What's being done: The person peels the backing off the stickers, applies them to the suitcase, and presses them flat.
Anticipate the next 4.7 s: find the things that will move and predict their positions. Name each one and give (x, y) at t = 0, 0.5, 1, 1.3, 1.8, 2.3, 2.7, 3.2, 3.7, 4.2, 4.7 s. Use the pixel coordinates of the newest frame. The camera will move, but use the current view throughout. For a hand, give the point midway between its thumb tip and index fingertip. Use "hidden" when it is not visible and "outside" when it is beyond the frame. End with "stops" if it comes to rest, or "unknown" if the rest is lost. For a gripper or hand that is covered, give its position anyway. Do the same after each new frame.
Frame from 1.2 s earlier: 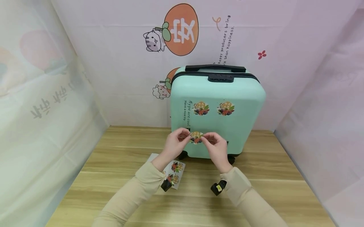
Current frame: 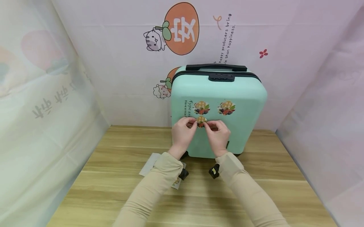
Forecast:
left hand: (200, 121) (201, 120) (199, 119) (199, 119) (198, 118) (198, 126) (195, 134) (193, 140) (192, 116) (193, 88) (194, 90)
right hand: (209, 122) (209, 122) (209, 122) (209, 122) (209, 122) (209, 122) (213, 124) (205, 130) (205, 130) (196, 132) (201, 128)

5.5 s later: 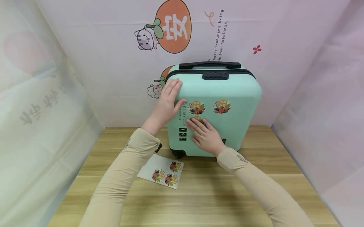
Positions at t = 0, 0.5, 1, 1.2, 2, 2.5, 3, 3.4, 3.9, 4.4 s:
right hand: (193, 130) (194, 129) (196, 127) (198, 127) (203, 129) (201, 132) (198, 128) (202, 133) (206, 147) (203, 159)

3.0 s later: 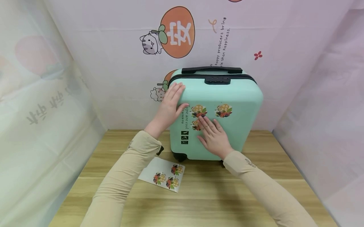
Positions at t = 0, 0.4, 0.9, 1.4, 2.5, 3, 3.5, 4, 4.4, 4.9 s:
fruit sticker: (160, 179) (160, 179) (160, 179) (160, 179) (160, 179) (159, 178) (160, 177) (161, 174) (160, 169) (162, 171)
white sticker backing sheet: (162, 174) (162, 174) (162, 174) (162, 174) (162, 174) (162, 173) (164, 173) (165, 172) (163, 168) (169, 163)
left hand: (190, 95) (190, 95) (187, 100) (167, 132) (157, 177) (158, 179) (154, 171) (152, 168) (153, 160) (164, 157)
right hand: (200, 130) (204, 136) (208, 149) (205, 161) (178, 180) (177, 181) (177, 182) (176, 179) (177, 164) (180, 160)

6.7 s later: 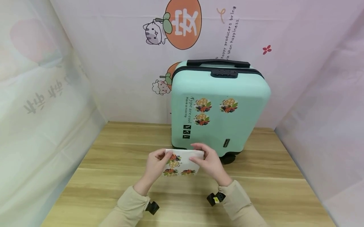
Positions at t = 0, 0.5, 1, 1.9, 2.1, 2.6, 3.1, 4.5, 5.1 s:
fruit sticker: (174, 161) (177, 160) (178, 161) (180, 160) (180, 160) (181, 161) (180, 161) (178, 158) (182, 157)
white sticker backing sheet: (183, 162) (186, 160) (187, 162) (187, 162) (187, 161) (187, 162) (187, 160) (190, 151) (191, 150)
right hand: (194, 151) (197, 150) (198, 149) (186, 155) stops

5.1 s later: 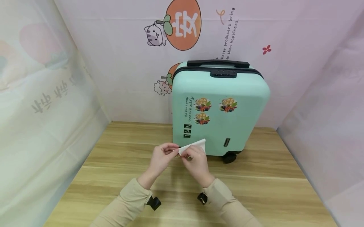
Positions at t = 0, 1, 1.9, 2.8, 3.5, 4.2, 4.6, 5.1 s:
fruit sticker: (183, 156) (176, 166) (190, 155) (186, 151) (185, 144) (191, 156) (195, 156) (203, 149)
white sticker backing sheet: (191, 149) (181, 155) (156, 167) stops
left hand: (182, 149) (173, 152) (144, 166) (173, 150) (182, 145) (192, 152) (190, 147) (201, 146)
right hand: (185, 156) (187, 164) (202, 152) (200, 151) (195, 151) (201, 153) (205, 155) (213, 147)

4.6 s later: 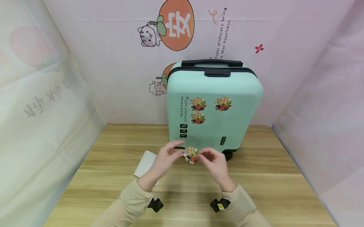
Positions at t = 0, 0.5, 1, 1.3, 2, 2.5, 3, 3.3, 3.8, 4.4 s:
fruit sticker: (192, 155) (200, 148) (214, 133) (218, 125) (220, 122) stops
left hand: (187, 147) (198, 145) (213, 131) (217, 124) (219, 121) (216, 121) (217, 122) (218, 124) (214, 130) (202, 136)
right hand: (201, 154) (209, 146) (222, 130) (225, 123) (227, 120) (227, 121) (227, 121) (228, 122) (229, 124) (219, 132)

